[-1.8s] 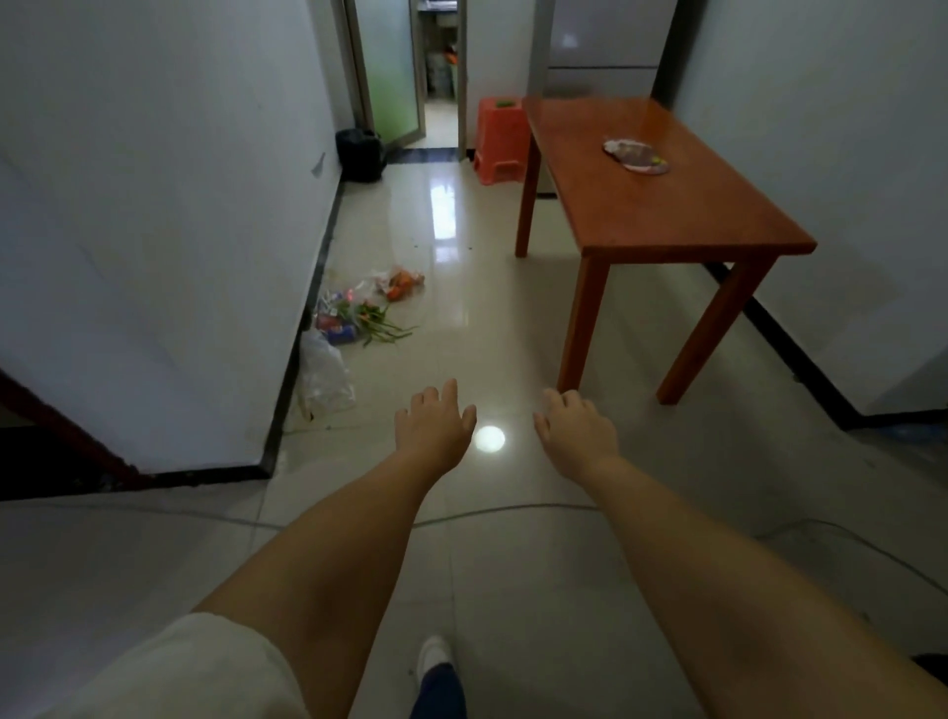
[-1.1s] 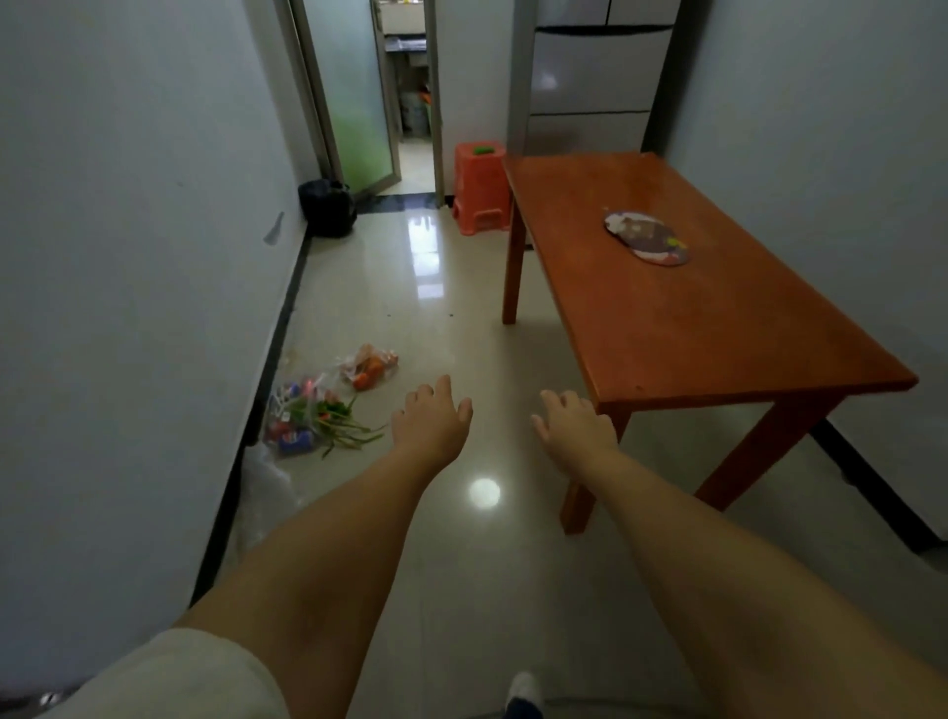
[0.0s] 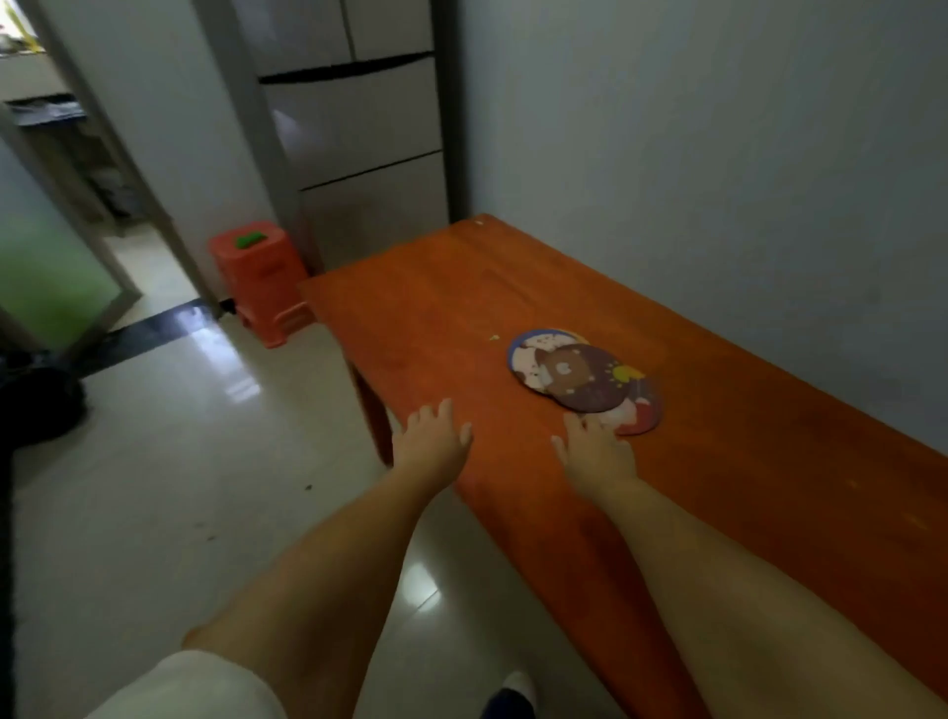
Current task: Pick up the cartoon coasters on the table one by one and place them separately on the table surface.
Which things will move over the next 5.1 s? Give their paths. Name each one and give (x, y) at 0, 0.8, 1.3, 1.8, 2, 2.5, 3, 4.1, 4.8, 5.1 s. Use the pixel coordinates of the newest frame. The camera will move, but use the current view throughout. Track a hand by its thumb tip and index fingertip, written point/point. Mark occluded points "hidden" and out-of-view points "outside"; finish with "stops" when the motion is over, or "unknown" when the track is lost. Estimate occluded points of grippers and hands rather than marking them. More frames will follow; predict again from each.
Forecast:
brown bear coaster with sun: (582, 377) (581, 382) (567, 363) (426, 312) (397, 303) (397, 312) stops
orange Meow cat coaster: (539, 359) (539, 359) (539, 359) (539, 359) (539, 359) (539, 359) (551, 360) (579, 473) (615, 525) (617, 529)
blue shiba dog coaster: (521, 344) (521, 344) (521, 344) (521, 344) (521, 344) (521, 344) (521, 344) (521, 344) (521, 344) (546, 363)
left hand: (469, 421)/(446, 400) (557, 354)/(552, 354) (541, 344)/(539, 349) (412, 301)/(406, 308) (386, 290)/(378, 297) (398, 297)/(398, 290) (526, 335)/(526, 334) (565, 429)/(546, 421) (595, 465)/(590, 456) (546, 369)/(542, 369)
right hand: (555, 432)/(567, 417) (622, 392)/(631, 405) (613, 377)/(614, 374) (464, 320)/(464, 309) (432, 312)/(435, 306) (445, 320)/(456, 322) (599, 370)/(593, 374) (647, 486)/(648, 493) (674, 515)/(689, 513) (623, 413)/(623, 416)

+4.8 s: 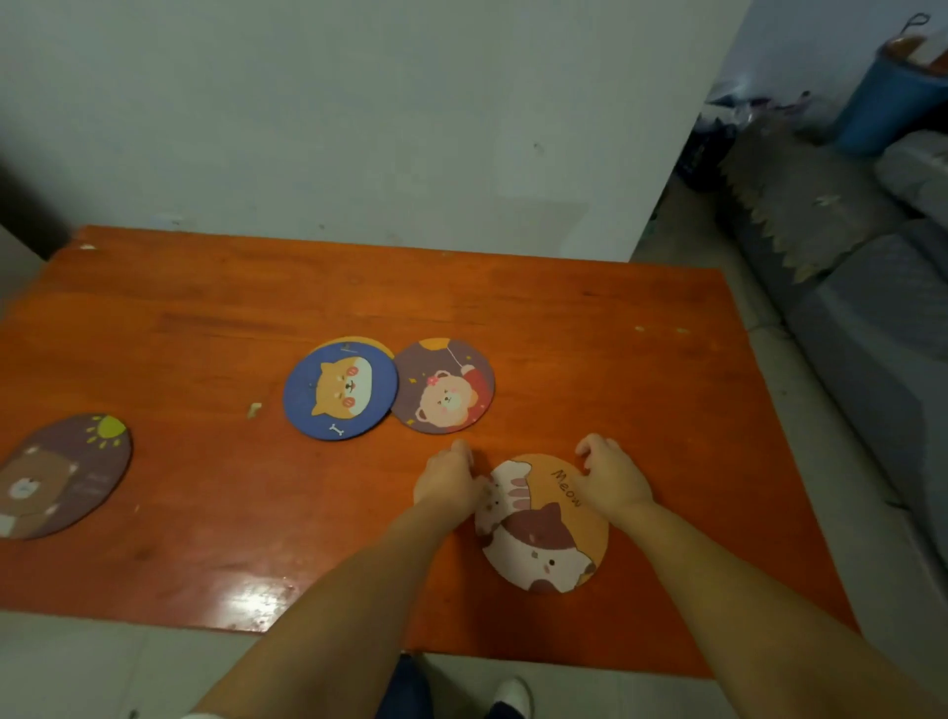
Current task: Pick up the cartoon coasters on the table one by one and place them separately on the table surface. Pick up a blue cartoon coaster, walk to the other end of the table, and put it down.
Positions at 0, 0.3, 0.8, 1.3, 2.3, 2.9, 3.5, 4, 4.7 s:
blue shiba dog coaster: (341, 390) (347, 391) (363, 401) (442, 392) outside (894, 364) (752, 398) (696, 427) (699, 421)
left hand: (480, 474)/(469, 467) (357, 407)/(351, 407) (292, 388)/(294, 386) (377, 374)/(373, 380) (875, 435)/(899, 441) (845, 367)/(846, 369) (721, 439)/(753, 435) (664, 473)/(692, 468) (632, 328)/(634, 331)
right hand: (572, 467)/(577, 451) (469, 403)/(469, 402) (398, 382)/(395, 392) (487, 383)/(495, 385) outside outside (772, 353)/(782, 348) (691, 386)/(713, 374) (679, 270)/(667, 266)

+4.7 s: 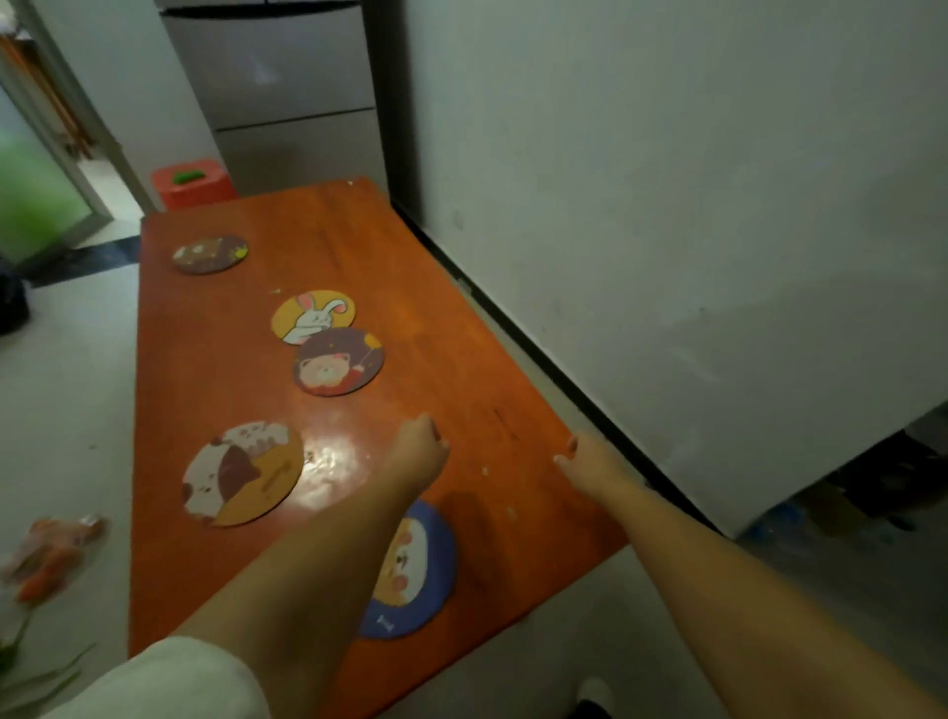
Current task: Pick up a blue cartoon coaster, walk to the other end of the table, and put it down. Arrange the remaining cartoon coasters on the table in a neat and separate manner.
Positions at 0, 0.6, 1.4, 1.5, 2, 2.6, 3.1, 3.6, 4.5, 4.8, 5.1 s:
purple coaster with pink bear: (338, 362) (338, 362) (338, 362) (338, 362) (340, 360) (349, 371) (441, 400) (447, 401) (458, 419) stops
yellow rabbit coaster: (313, 317) (313, 317) (313, 317) (313, 317) (313, 317) (313, 317) (313, 317) (313, 317) (314, 321) (322, 312) (330, 272)
left hand: (441, 442)/(434, 442) (625, 356)/(621, 360) (432, 331)/(434, 341) (403, 355)/(407, 358) (340, 390)/(341, 399) (353, 397)/(355, 400) (458, 432)/(461, 427) (460, 424)/(456, 446) (306, 343)/(308, 358) (314, 341)/(322, 336) (321, 301)/(326, 288)
right hand: (554, 454)/(568, 451) (712, 349)/(717, 356) (487, 293)/(493, 298) (453, 301)/(455, 305) (346, 325)/(351, 325) (331, 345)/(329, 347) (416, 373)/(414, 375) (424, 371)/(413, 368) (298, 303)/(304, 301) (301, 305)/(307, 290) (313, 263)/(316, 256)

